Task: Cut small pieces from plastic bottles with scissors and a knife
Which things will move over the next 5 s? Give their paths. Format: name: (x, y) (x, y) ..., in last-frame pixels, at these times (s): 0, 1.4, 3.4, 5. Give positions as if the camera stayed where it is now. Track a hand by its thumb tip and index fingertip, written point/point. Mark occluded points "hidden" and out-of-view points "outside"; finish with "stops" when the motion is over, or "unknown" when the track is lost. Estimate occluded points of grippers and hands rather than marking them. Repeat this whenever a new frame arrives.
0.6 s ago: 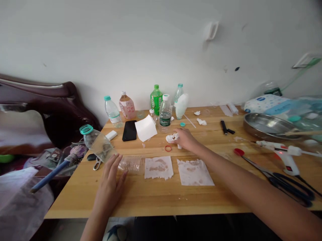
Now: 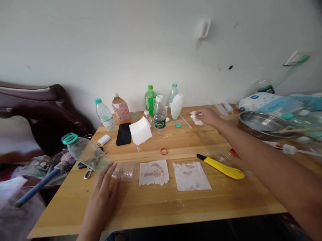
wad of crumpled white tissues: (196, 117) (189, 113) (191, 113) hidden
right hand: (193, 117)/(195, 116) (187, 112)/(189, 112) unknown

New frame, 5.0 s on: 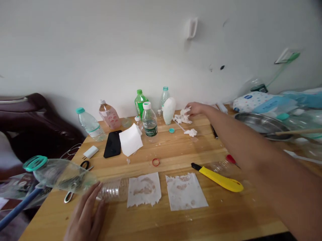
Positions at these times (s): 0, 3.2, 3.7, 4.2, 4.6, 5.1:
clear ribbed cut bottle section: (113, 190) (114, 190) (144, 153) (147, 149) (157, 157) (161, 161)
left hand: (102, 203)/(101, 185) (108, 204)/(106, 184) (141, 162)/(134, 152) (147, 157)/(136, 143) (158, 170)/(149, 153) (162, 176)/(155, 156)

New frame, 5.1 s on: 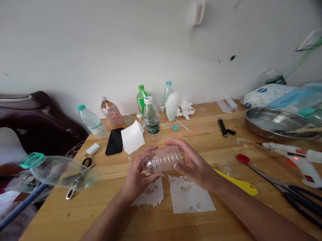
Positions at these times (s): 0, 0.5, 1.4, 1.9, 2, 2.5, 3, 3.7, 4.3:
clear ribbed cut bottle section: (162, 160) (162, 161) (162, 165) (164, 166) (164, 169) (166, 175) (174, 191) stops
left hand: (163, 176)/(155, 155) (162, 174)/(155, 152) (167, 182)/(156, 158) (162, 190)/(155, 153) (158, 188)/(150, 145) (167, 198)/(162, 160) (172, 213)/(170, 170) (176, 211)/(169, 172) (175, 209)/(168, 170)
right hand: (174, 164)/(168, 141) (170, 170)/(169, 144) (168, 166)/(167, 153) (168, 176)/(166, 159) (168, 184)/(162, 176) (174, 172)/(164, 165) (174, 190)/(169, 187) (172, 184)/(167, 179) (169, 181)/(165, 179)

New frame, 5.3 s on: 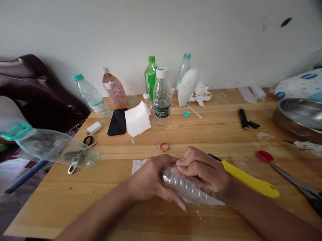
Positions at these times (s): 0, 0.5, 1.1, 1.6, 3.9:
clear ribbed cut bottle section: (188, 185) (187, 184) (162, 138) (163, 142) (110, 146)
left hand: (187, 215)/(182, 171) (188, 208)/(180, 175) (158, 151)/(150, 127) (163, 157)/(149, 125) (106, 157)/(100, 148)
right hand: (181, 172)/(186, 180) (179, 173)/(185, 178) (195, 135)/(193, 121) (176, 152)/(173, 149) (217, 230)/(211, 221)

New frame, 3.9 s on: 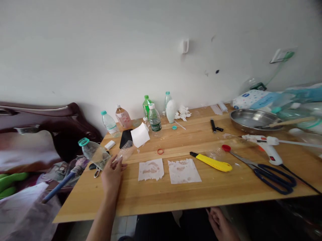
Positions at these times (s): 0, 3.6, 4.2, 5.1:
clear ribbed cut bottle section: (125, 152) (120, 148) stops
water bottle with white cap and dark green label: (154, 118) outside (157, 206) (155, 200)
yellow utility knife: (212, 162) (212, 162) (209, 162) (218, 167)
left hand: (123, 158)/(118, 154) outside/(168, 221) (164, 214)/(162, 191) (165, 207)/(163, 184)
right hand: (209, 214)/(207, 212) (210, 170)/(201, 167) (223, 170)/(216, 163) (229, 170)/(227, 164)

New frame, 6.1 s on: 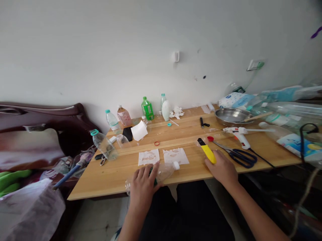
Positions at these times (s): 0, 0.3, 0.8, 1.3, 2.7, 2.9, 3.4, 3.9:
water bottle with white cap and dark green label: (152, 176) (152, 176) (152, 176) (154, 179) stops
yellow utility knife: (208, 152) (208, 152) (209, 150) (200, 196) (189, 196) (188, 197) (182, 211) (185, 213)
left hand: (159, 183)/(158, 163) (159, 183)/(159, 162) (161, 183)/(159, 162) (163, 183)/(161, 165) (169, 184)/(163, 169) stops
right hand: (208, 157)/(211, 157) (208, 158)/(210, 157) (208, 155)/(212, 146) (201, 207)/(199, 184) (193, 219)/(190, 194) (193, 221)/(188, 196) (183, 224)/(181, 200) (190, 230)/(182, 200)

